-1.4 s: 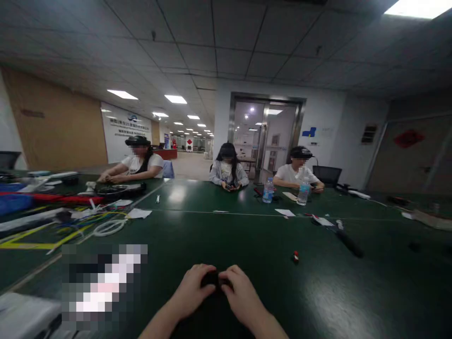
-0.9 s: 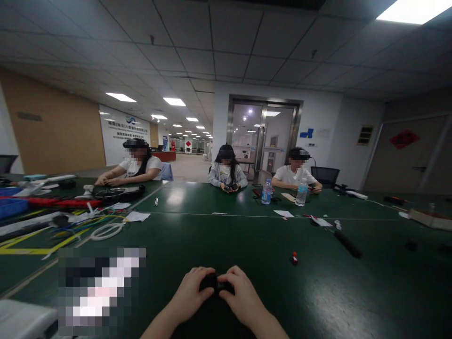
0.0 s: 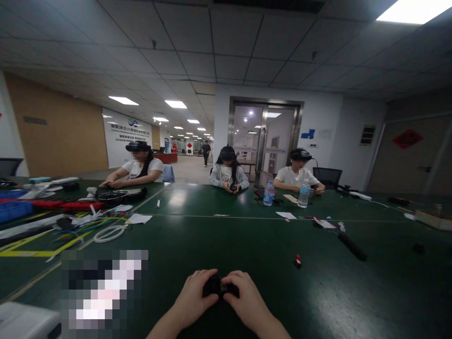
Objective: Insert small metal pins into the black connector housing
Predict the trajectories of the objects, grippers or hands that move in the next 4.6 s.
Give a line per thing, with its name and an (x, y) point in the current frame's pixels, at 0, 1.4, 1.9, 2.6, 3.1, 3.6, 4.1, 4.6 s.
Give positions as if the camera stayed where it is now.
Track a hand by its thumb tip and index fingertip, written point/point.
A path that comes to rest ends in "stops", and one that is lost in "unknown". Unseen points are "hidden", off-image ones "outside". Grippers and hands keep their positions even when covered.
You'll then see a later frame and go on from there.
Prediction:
small metal pin piece: (222, 287) (221, 288) (222, 289) (221, 289) (221, 287) (221, 286) (222, 282) (231, 268)
right hand: (229, 297)/(221, 284) (226, 294)/(220, 286) (225, 296)/(219, 286) (226, 296)/(219, 285) (226, 296)/(219, 283) (227, 294)/(218, 285) (228, 290)/(221, 284) (234, 271)/(232, 260)

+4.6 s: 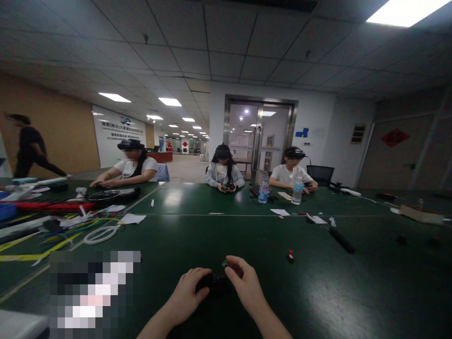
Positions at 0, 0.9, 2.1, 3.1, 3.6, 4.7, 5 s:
small metal pin piece: (225, 265) (242, 251) (248, 254) (248, 254) (247, 256) (215, 283) (216, 284)
right hand: (228, 268)/(226, 257) (244, 255)/(242, 249) (251, 252)/(249, 252) (251, 253)/(248, 253) (250, 253)/(249, 253) (219, 288)/(211, 281) (221, 289)/(213, 284)

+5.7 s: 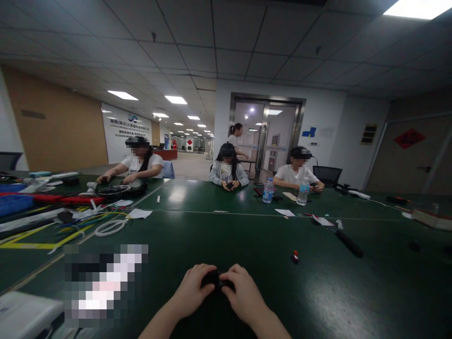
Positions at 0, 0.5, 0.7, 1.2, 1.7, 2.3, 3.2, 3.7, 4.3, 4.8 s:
small metal pin piece: (221, 282) (222, 281) (222, 281) (222, 281) (222, 281) (222, 281) (221, 282) (222, 281) (223, 276) (232, 263)
right hand: (226, 288)/(217, 280) (229, 291)/(225, 267) (230, 291)/(225, 267) (228, 289)/(223, 277) (227, 290)/(222, 278) (227, 289)/(221, 279) (225, 290)/(219, 279) (225, 290)/(219, 280) (228, 283)/(221, 274) (235, 267)/(233, 258)

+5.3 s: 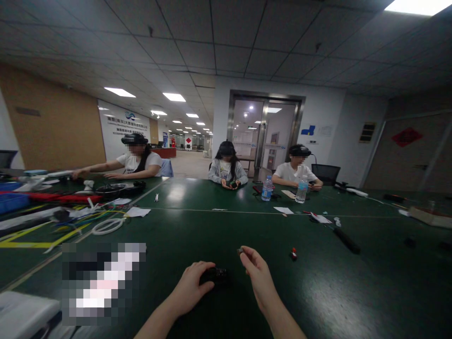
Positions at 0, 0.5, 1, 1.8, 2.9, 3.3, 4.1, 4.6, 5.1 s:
small metal pin piece: (239, 250) (248, 248) (251, 250) (254, 250) (242, 250) (217, 278) stops
right hand: (242, 253)/(241, 247) (251, 249)/(249, 246) (255, 248)/(251, 249) (259, 250)/(254, 251) (246, 252)/(245, 248) (221, 284)/(215, 276) (222, 285)/(215, 277) (225, 279)/(217, 275) (226, 278)/(220, 268)

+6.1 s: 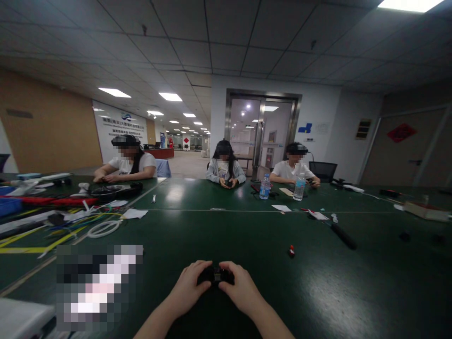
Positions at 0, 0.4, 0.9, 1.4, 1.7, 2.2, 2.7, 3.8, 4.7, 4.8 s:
small metal pin piece: (217, 277) (217, 278) (216, 279) (217, 279) (216, 279) (216, 279) (217, 279) (232, 253) (247, 249) (247, 250)
right hand: (222, 287)/(220, 265) (222, 286)/(217, 270) (220, 286)/(216, 277) (221, 285)/(215, 277) (221, 285)/(214, 277) (221, 287)/(213, 277) (221, 286)/(214, 278) (234, 256)/(233, 250) (251, 249)/(245, 250) (252, 249)/(246, 249)

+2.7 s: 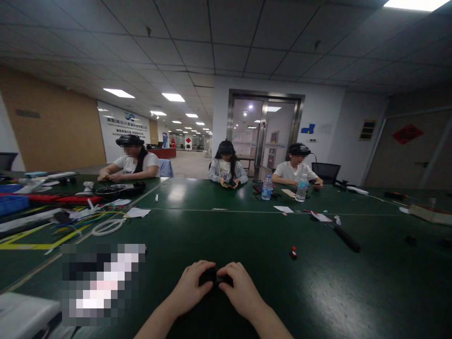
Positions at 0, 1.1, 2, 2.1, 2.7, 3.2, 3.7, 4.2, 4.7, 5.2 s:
small metal pin piece: (219, 279) (233, 253) (249, 250) (249, 250) (251, 251) (250, 250) (246, 251) (220, 266) (218, 277) (219, 277)
right hand: (223, 286)/(216, 278) (236, 257)/(235, 251) (253, 250)/(247, 250) (254, 250)/(248, 250) (254, 251)/(250, 250) (253, 252)/(250, 250) (249, 251)/(246, 252) (224, 272)/(221, 261) (222, 282)/(215, 275) (223, 282)/(216, 275)

